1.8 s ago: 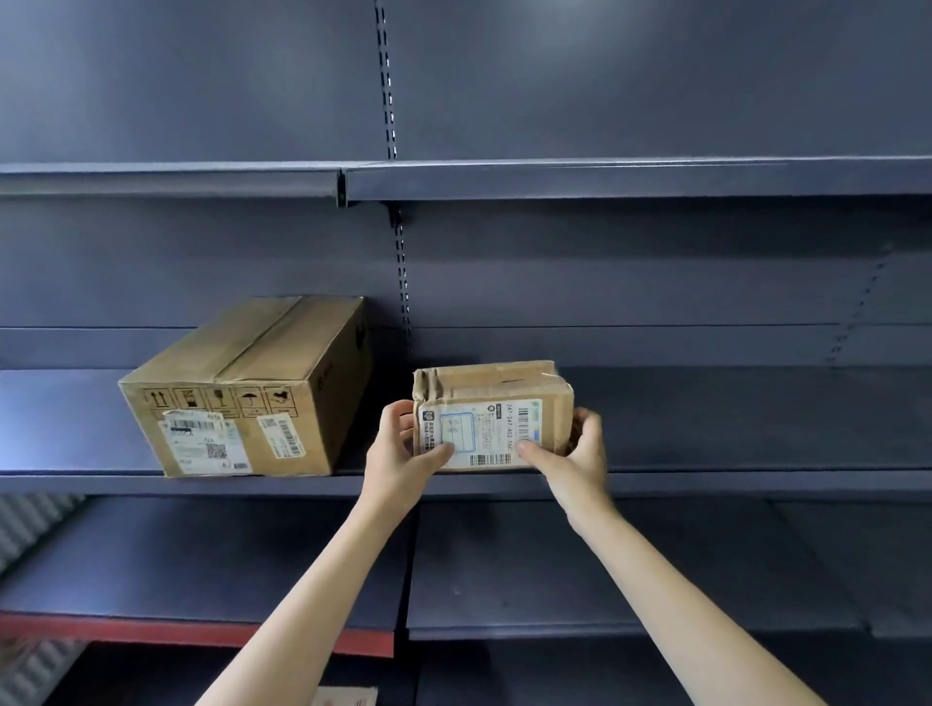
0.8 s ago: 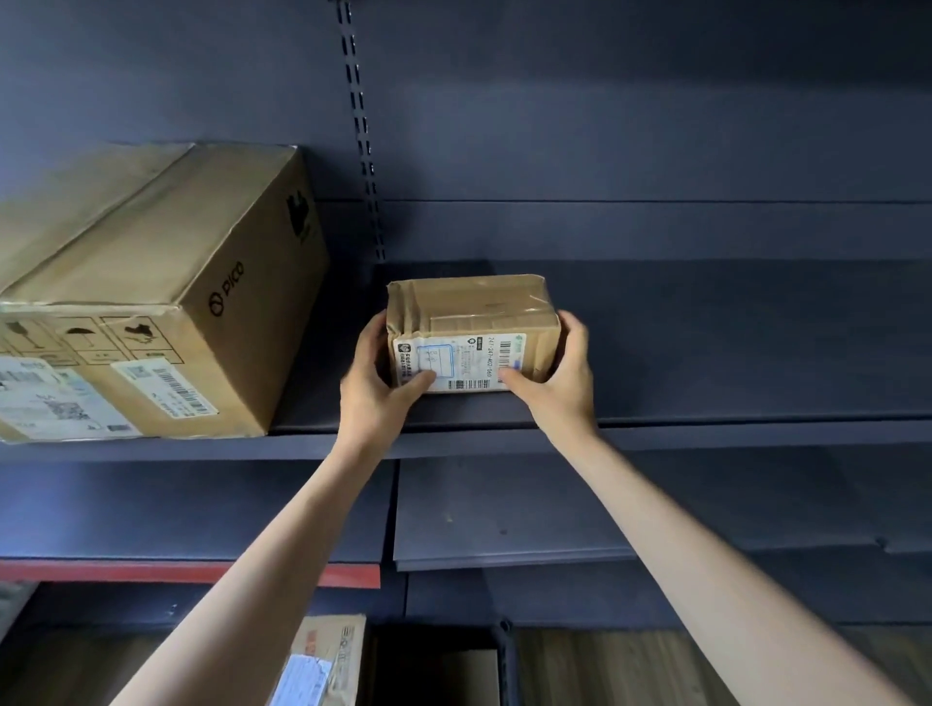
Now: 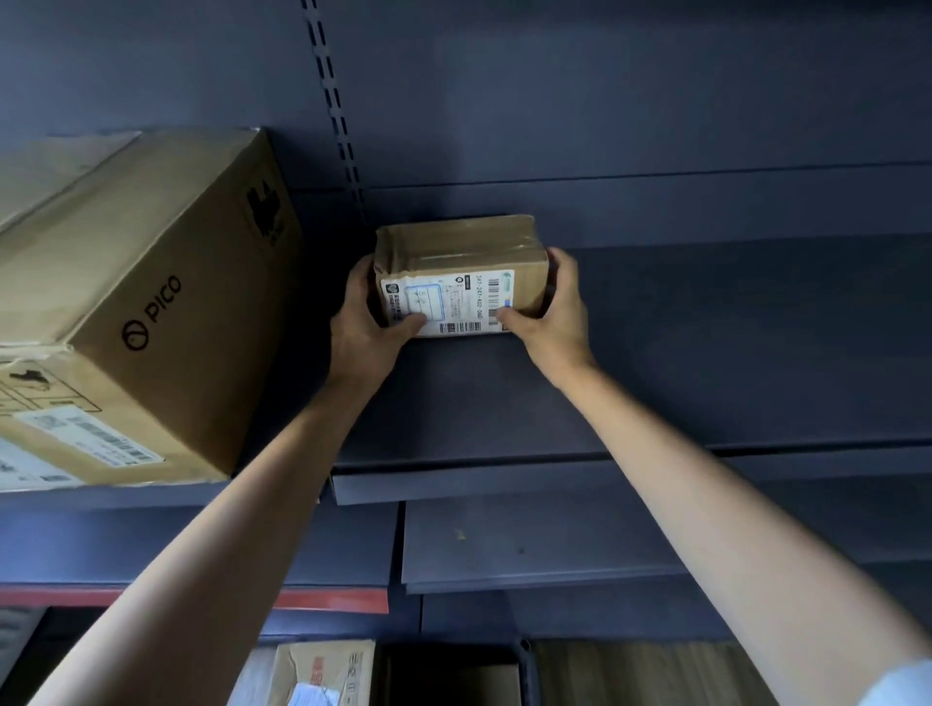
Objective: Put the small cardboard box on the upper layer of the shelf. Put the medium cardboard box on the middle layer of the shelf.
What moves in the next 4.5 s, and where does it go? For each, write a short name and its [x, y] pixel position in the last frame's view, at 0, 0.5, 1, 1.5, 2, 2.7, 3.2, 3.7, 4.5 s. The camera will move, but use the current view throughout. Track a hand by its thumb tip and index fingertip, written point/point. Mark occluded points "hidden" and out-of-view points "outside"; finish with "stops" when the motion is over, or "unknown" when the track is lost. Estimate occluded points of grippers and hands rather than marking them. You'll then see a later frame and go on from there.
small cardboard box with white label: [460, 277] [466, 274] [469, 261] [471, 247] [471, 246] [458, 255] stops
left hand: [419, 322]/[373, 256] [421, 311]/[378, 245] [420, 299]/[388, 238] [424, 281]/[392, 219] [427, 278]/[391, 217] [379, 399]/[373, 348] [355, 646]/[356, 574] outside outside
right hand: [497, 315]/[535, 255] [501, 307]/[539, 245] [501, 291]/[539, 232] [503, 275]/[539, 218] [502, 275]/[543, 215] [510, 390]/[568, 326] [525, 627]/[564, 552] outside outside

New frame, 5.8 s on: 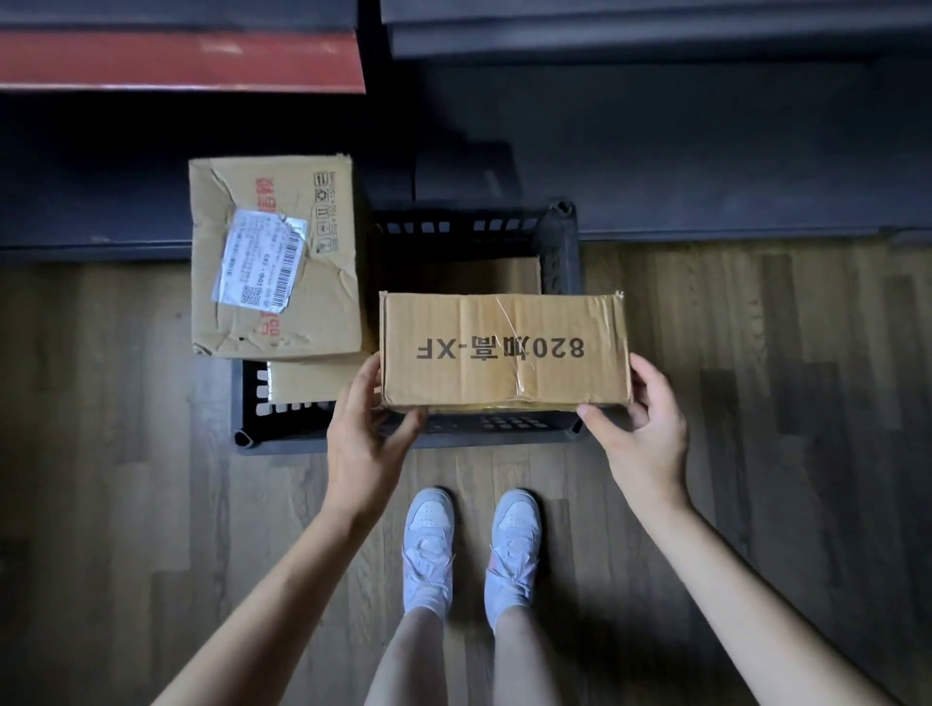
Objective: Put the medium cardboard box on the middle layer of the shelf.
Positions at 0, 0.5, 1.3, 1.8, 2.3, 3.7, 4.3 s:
yellow-taped 820-XF cardboard box: [504, 351] [524, 146] hidden hidden hidden hidden hidden
left hand: [423, 409]/[388, 354] [286, 333]/[130, 136] unknown
right hand: [576, 409]/[617, 355] [713, 322]/[874, 152] unknown

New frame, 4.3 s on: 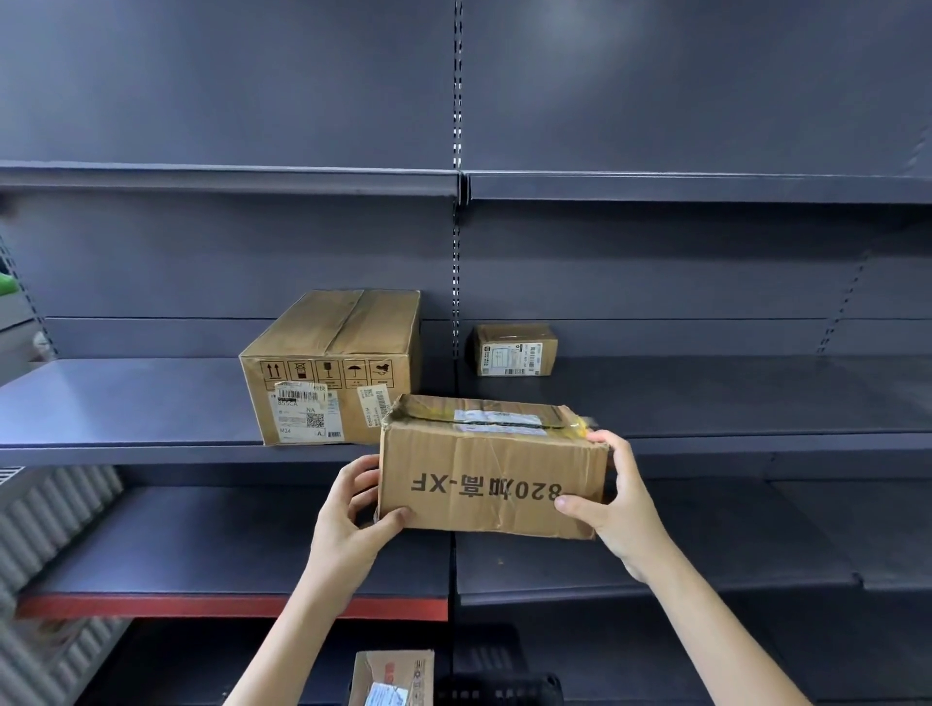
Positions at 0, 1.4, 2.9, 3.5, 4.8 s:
yellow-taped 820-XF cardboard box: [492, 467] [497, 500] [502, 613] [490, 525] [582, 507]
left hand: [407, 514]/[388, 463] [389, 530]/[387, 476] [432, 559]/[460, 522] [422, 560]/[409, 509] [528, 532]/[507, 488]
right hand: [550, 497]/[582, 435] [597, 524]/[597, 471] [637, 577]/[601, 538] [550, 637]/[576, 522] [639, 584]/[646, 510]

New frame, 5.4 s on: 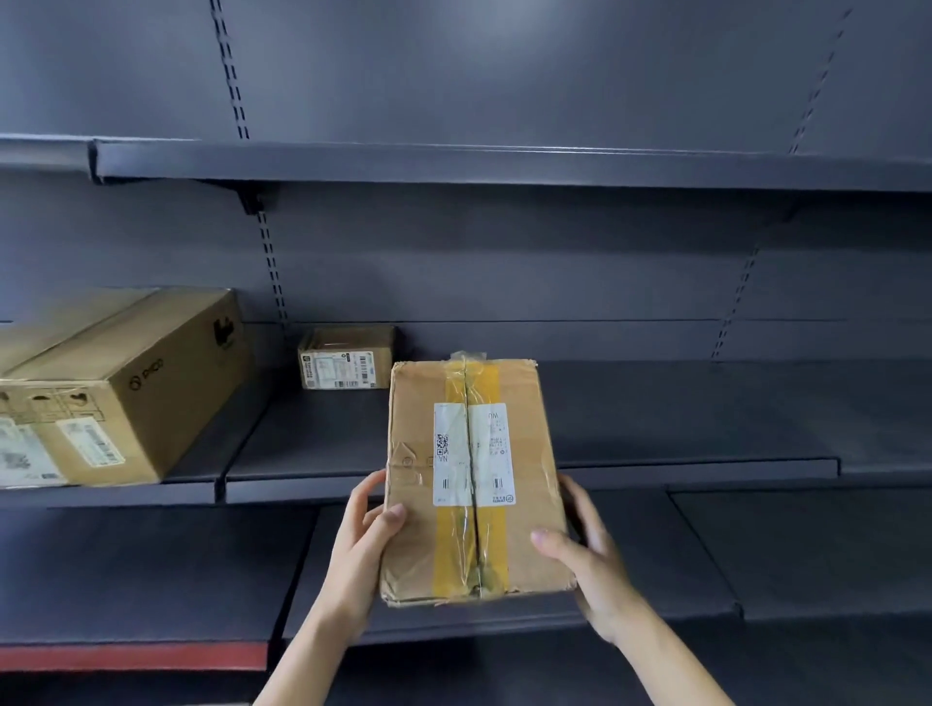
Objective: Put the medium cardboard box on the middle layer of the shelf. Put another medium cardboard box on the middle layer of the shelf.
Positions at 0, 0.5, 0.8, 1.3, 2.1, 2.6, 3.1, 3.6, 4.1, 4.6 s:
yellow-taped 820-XF cardboard box: [473, 479] [487, 447] [483, 413] [475, 395] [470, 379] stops
left hand: [403, 513]/[400, 479] [435, 488]/[421, 441] [424, 437]/[431, 406] [430, 398]/[437, 381] [428, 373]/[431, 370] [427, 372]/[435, 367] [380, 405]/[389, 401] [178, 565]/[192, 551] outside outside
right hand: [528, 545]/[542, 478] [535, 495]/[546, 448] [528, 441]/[536, 407] [511, 403]/[516, 385] [500, 374]/[504, 365] [497, 371]/[505, 363] [517, 377]/[527, 374] [369, 542]/[410, 513] outside outside

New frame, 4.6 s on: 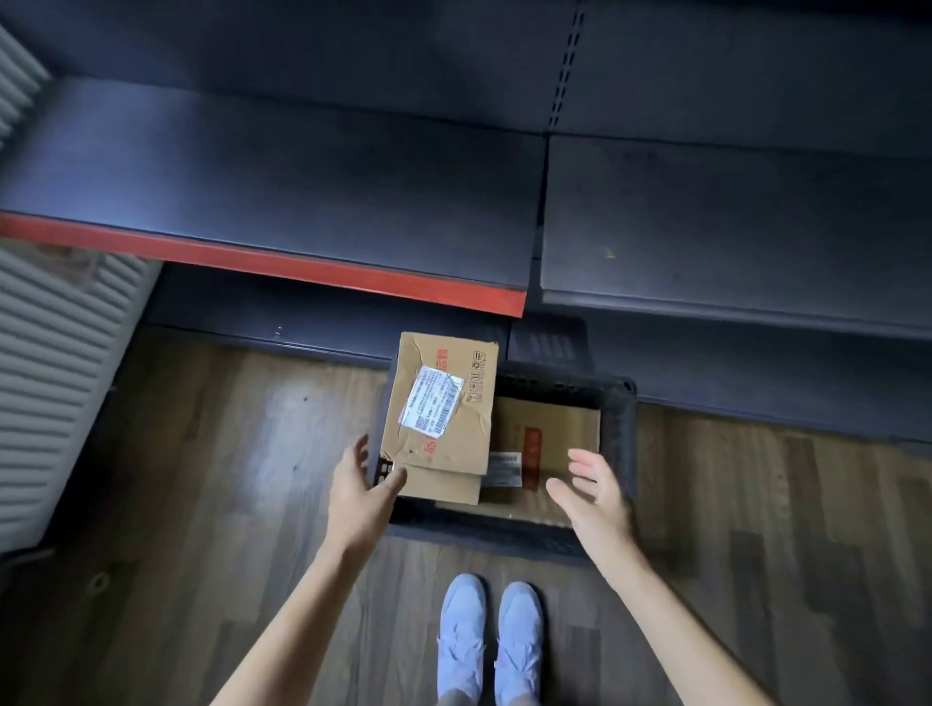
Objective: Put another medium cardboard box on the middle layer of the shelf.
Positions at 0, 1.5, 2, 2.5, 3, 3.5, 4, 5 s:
cardboard box with red print and tilted label: [441, 403] [553, 254] hidden hidden hidden hidden hidden hidden
left hand: [402, 468]/[368, 433] [427, 459]/[381, 341] unknown
right hand: [547, 484]/[560, 453] [587, 510]/[707, 370] unknown

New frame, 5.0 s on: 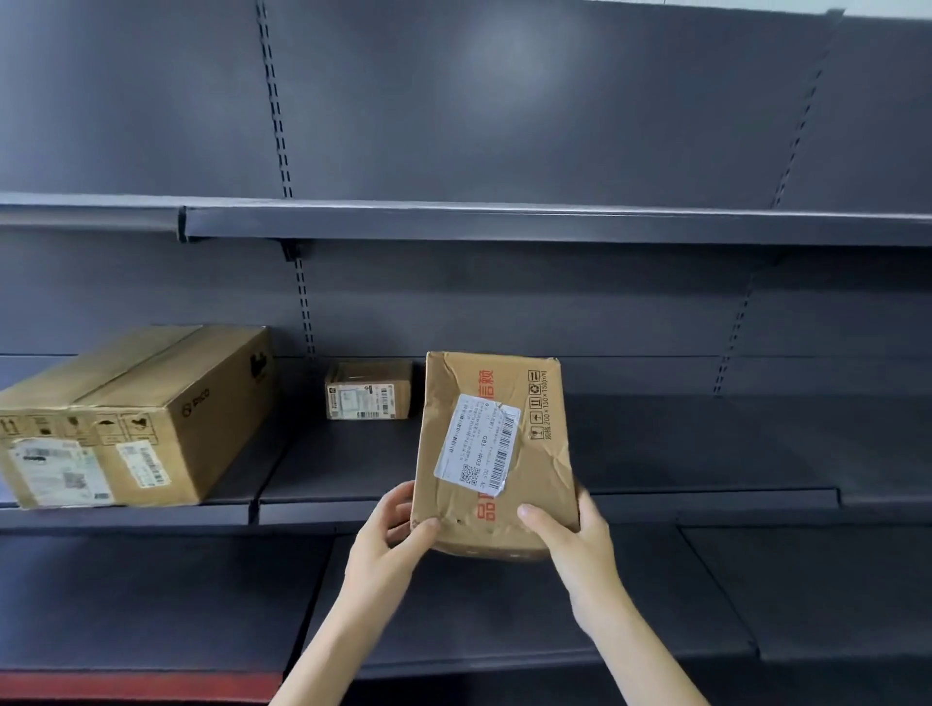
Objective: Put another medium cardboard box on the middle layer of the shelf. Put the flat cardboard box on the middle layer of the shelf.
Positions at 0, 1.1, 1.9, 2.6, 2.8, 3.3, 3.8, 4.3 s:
cardboard box with red print and tilted label: [492, 453] [488, 356] [489, 349] [491, 353] [491, 353] [491, 353] [491, 353] hidden
left hand: [441, 527]/[432, 486] [449, 325]/[449, 337] [450, 313]/[446, 324] [378, 512]/[376, 484] [302, 572]/[300, 534] outside/[120, 680] outside outside
right hand: [518, 506]/[547, 472] [515, 336]/[529, 339] [513, 331]/[526, 331] [478, 477]/[511, 448] [427, 533]/[462, 502] [266, 701]/[323, 658] outside outside

